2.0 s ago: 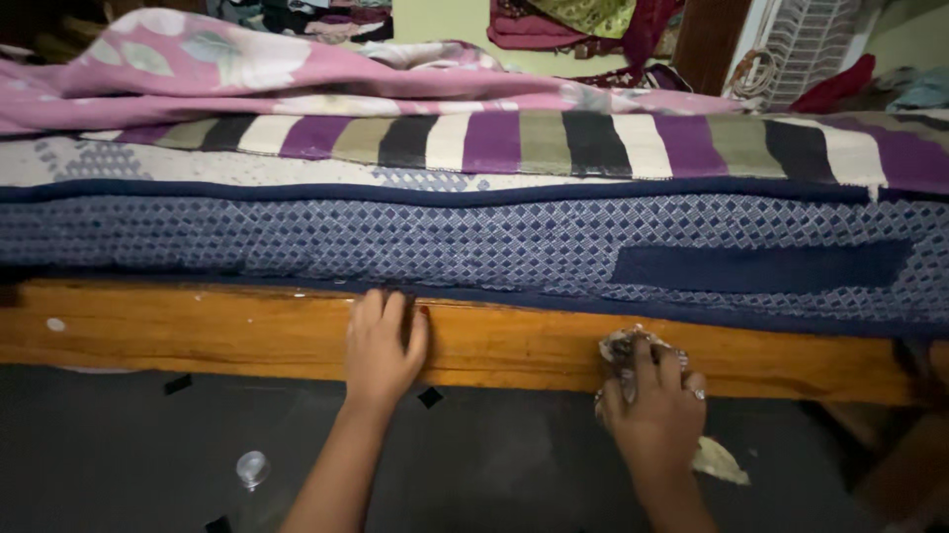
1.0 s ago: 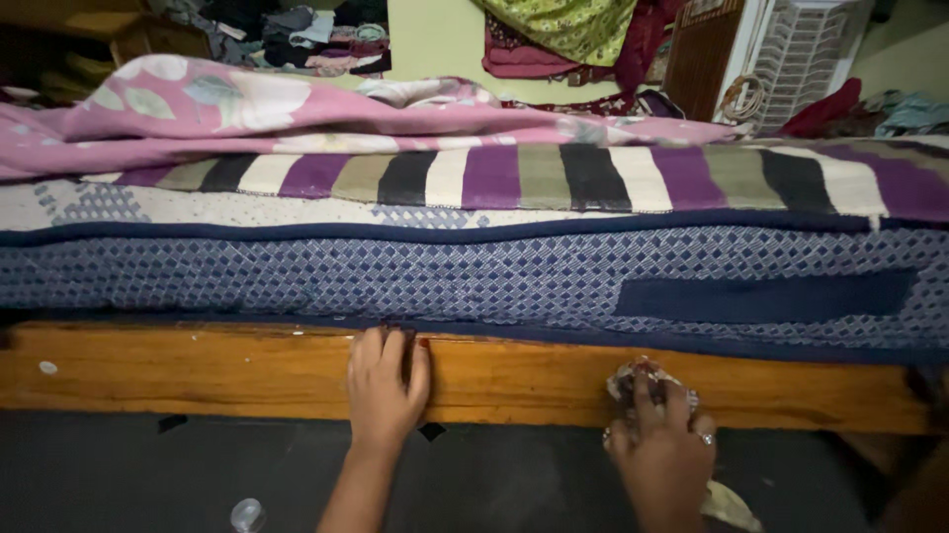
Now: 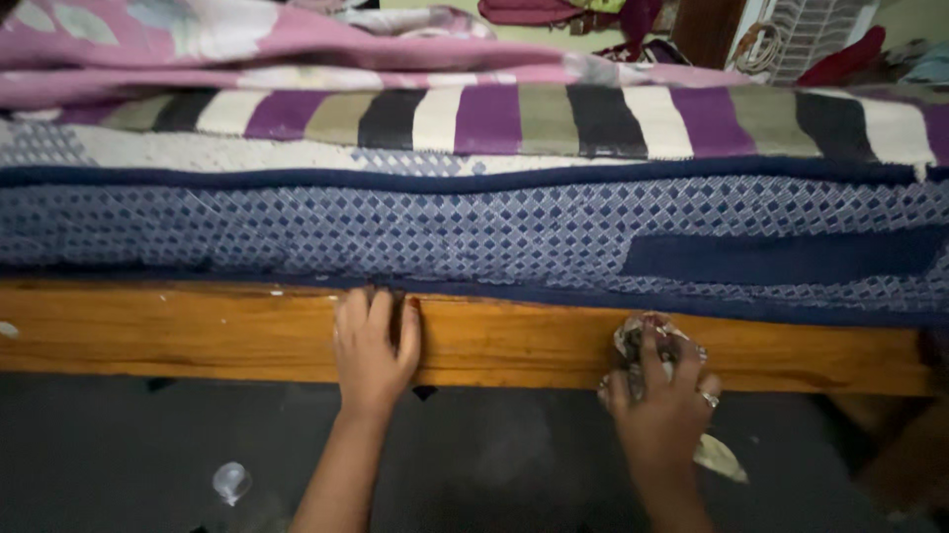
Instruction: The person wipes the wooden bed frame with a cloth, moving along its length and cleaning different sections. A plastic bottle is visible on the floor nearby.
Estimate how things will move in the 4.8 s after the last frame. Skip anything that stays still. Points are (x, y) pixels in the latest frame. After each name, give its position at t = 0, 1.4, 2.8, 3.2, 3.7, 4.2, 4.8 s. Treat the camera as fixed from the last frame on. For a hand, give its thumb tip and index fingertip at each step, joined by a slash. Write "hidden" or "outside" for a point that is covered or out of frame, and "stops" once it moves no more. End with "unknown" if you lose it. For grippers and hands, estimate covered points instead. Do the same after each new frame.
crumpled patterned cloth: (657, 352) (642, 361) (643, 376) (645, 348) (647, 360) (637, 377) (653, 362)
right hand: (615, 375)/(647, 328) (612, 384)/(634, 333) (617, 397)/(633, 350) (621, 375)/(641, 328) (616, 382)/(640, 336) (608, 395)/(627, 351) (619, 387)/(647, 338)

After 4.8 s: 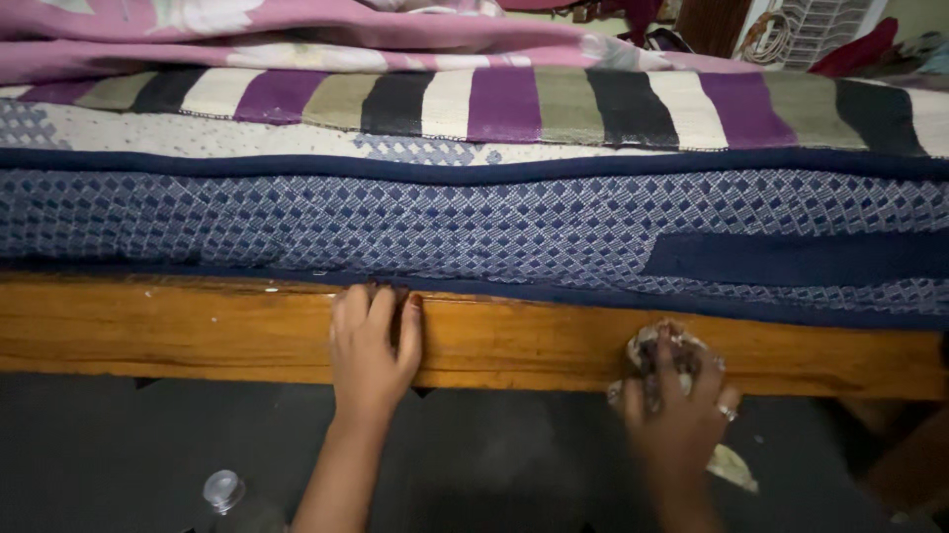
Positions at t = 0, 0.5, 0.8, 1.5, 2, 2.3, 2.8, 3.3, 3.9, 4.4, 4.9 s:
crumpled patterned cloth: (670, 360) (585, 379) (722, 359) (632, 360) (691, 355) (763, 391) (639, 380) (764, 373) (570, 360) (778, 371) (617, 349)
right hand: (633, 385)/(664, 335) (564, 412)/(578, 357) (696, 375)/(736, 330) (578, 382)/(636, 331) (644, 387)/(694, 328) (747, 381)/(817, 379) (594, 381)/(679, 348) (752, 359)/(826, 352) (545, 399)/(551, 337) (772, 367)/(824, 361) (566, 381)/(607, 324)

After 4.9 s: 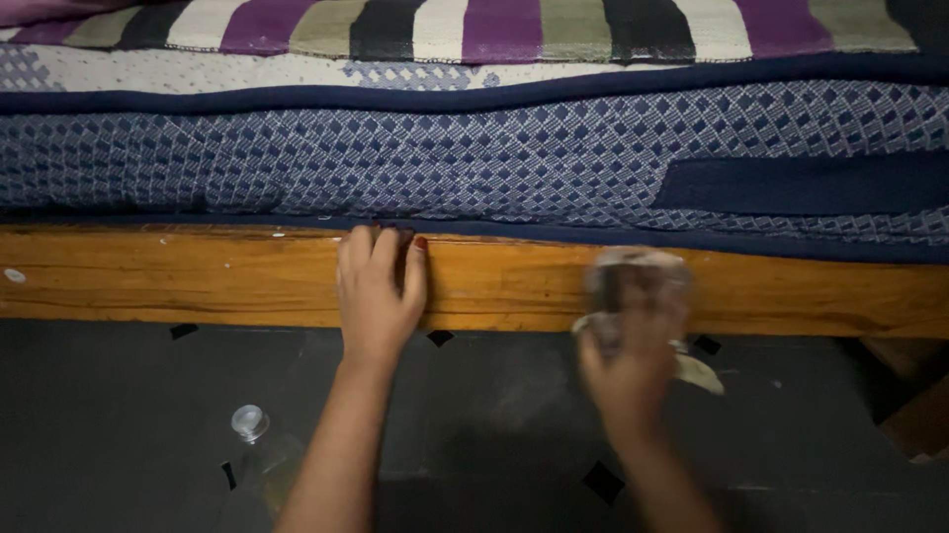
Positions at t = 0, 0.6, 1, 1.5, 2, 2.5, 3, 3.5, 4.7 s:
crumpled patterned cloth: (636, 293) (807, 306) (693, 296) (799, 311) (608, 308) (786, 300) (628, 298) (776, 291) (762, 303)
right hand: (583, 327)/(626, 267) (782, 308)/(848, 281) (631, 320)/(703, 271) (758, 315)/(830, 278) (569, 350)/(596, 289) (764, 326)/(800, 299) (581, 340)/(616, 286) (755, 319)/(808, 285) (753, 301)/(790, 278)

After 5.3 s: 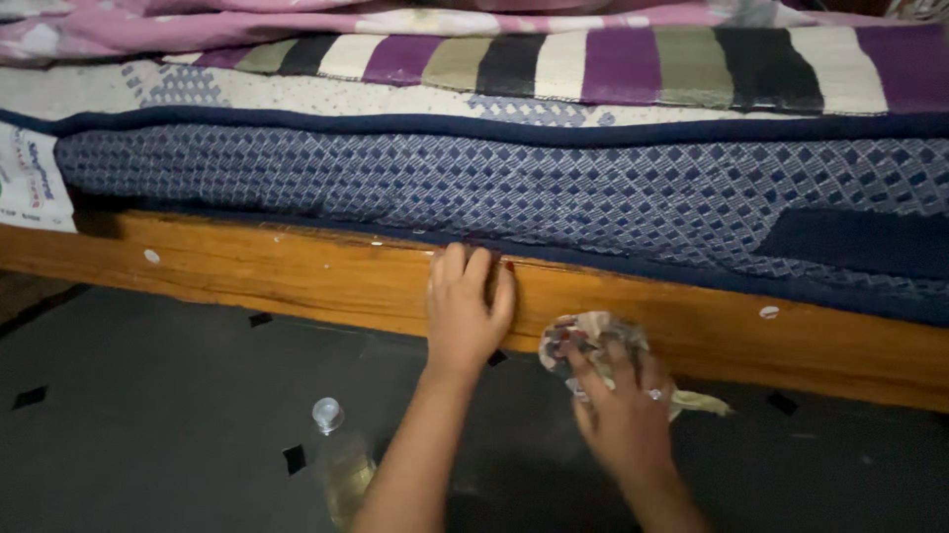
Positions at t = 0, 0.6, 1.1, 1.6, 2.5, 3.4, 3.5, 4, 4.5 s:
crumpled patterned cloth: (593, 352) (903, 380) (644, 331) (925, 390) (791, 326) (611, 335) (663, 324) (843, 329) (641, 331)
right hand: (589, 397)/(582, 336) (895, 370)/outside (619, 380)/(621, 327) (924, 372)/outside (733, 350)/(800, 302) (597, 383)/(599, 323) (638, 361)/(652, 300) (779, 337)/(870, 302) (614, 380)/(619, 327)

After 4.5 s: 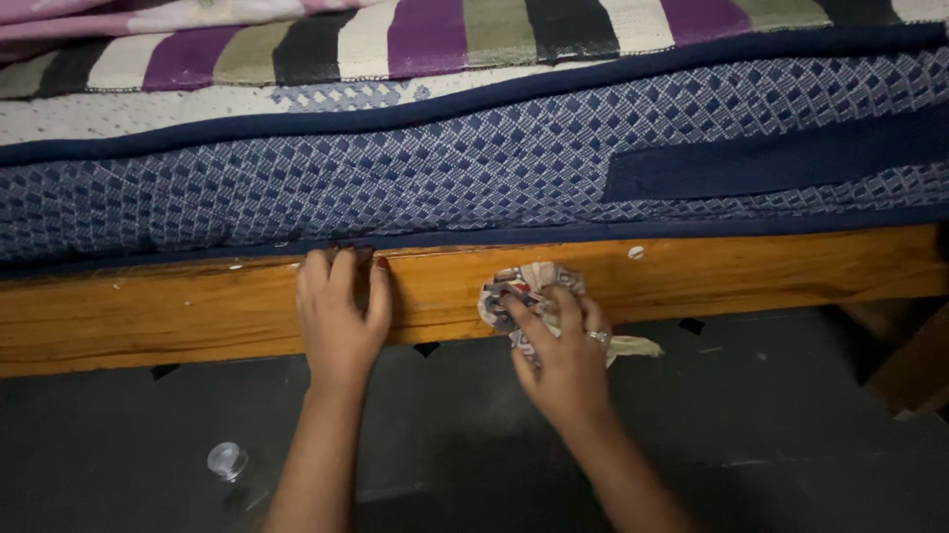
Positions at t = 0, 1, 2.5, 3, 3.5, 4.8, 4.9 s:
crumpled patterned cloth: (532, 302) (589, 286) (583, 283) (717, 260) (497, 325) (523, 311) (601, 273)
right hand: (518, 355)/(510, 303) (544, 326)/(573, 266) (554, 329)/(560, 266) (668, 286)/(728, 238) (490, 372)/(468, 329) (513, 345)/(506, 296) (571, 313)/(588, 258)

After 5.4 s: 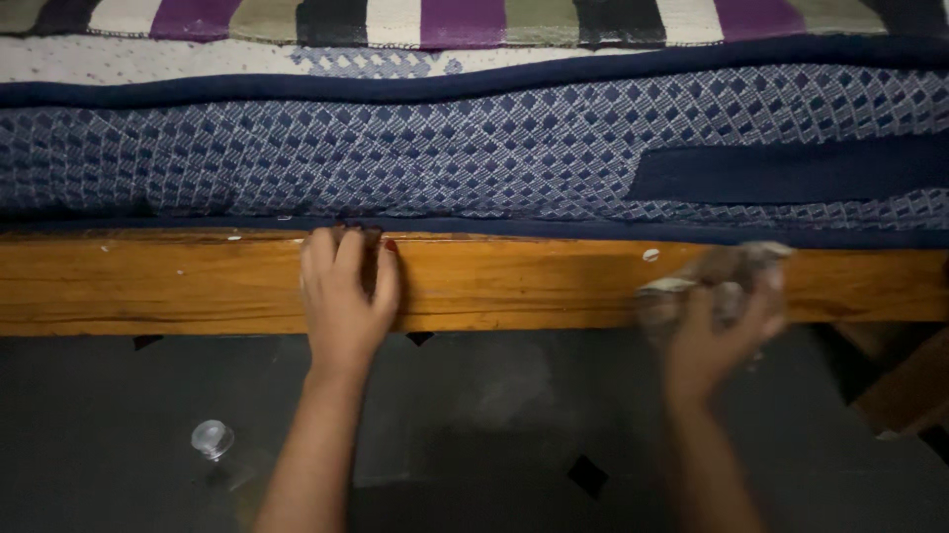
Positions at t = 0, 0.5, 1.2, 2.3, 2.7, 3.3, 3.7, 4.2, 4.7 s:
crumpled patterned cloth: (721, 289) (522, 315) (730, 300) (794, 320) (698, 331) (429, 264) (362, 254) (225, 253) (353, 251)
left hand: (385, 248)/(368, 240) (383, 250)/(366, 238) (388, 251)/(373, 237) (393, 249)/(376, 238) (387, 251)/(371, 241) (384, 274)/(378, 250) (257, 262)/(254, 235) (171, 262)/(156, 237) (225, 262)/(183, 239)
right hand: (701, 287)/(770, 260) (513, 355)/(505, 303) (700, 306)/(766, 284) (809, 309)/(847, 295) (730, 315)/(748, 318) (411, 292)/(399, 235) (351, 287)/(329, 231) (214, 288)/(174, 231) (345, 278)/(313, 227)

